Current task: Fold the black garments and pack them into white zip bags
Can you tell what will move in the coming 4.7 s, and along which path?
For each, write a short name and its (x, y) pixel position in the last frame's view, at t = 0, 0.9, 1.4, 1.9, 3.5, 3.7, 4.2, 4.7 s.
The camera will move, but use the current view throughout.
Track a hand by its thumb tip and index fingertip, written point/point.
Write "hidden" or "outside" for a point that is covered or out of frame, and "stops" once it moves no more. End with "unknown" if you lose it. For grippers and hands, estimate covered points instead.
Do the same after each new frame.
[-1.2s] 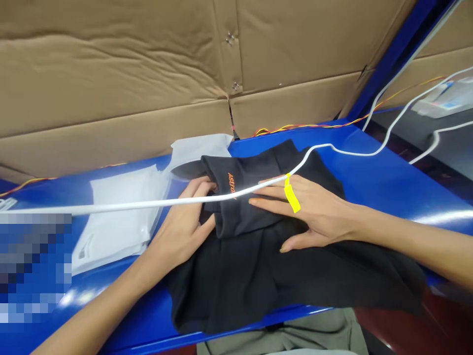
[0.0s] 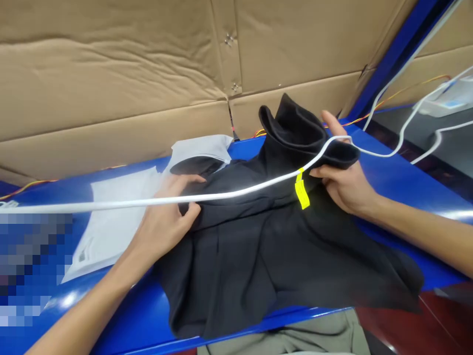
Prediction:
black garment with orange lettering: (262, 182) (256, 185) (253, 186) (253, 188) (260, 218) (264, 237) (274, 249) (271, 249)
left hand: (193, 198)/(203, 182) (187, 196)/(199, 180) (183, 192)/(190, 169) (187, 182)/(188, 179) (195, 277)/(164, 268) (178, 323)/(157, 287) (222, 287)/(242, 232) (230, 255)/(252, 220)
right hand: (309, 171)/(309, 133) (306, 161)/(302, 145) (303, 171)/(302, 144) (307, 160)/(306, 144) unknown

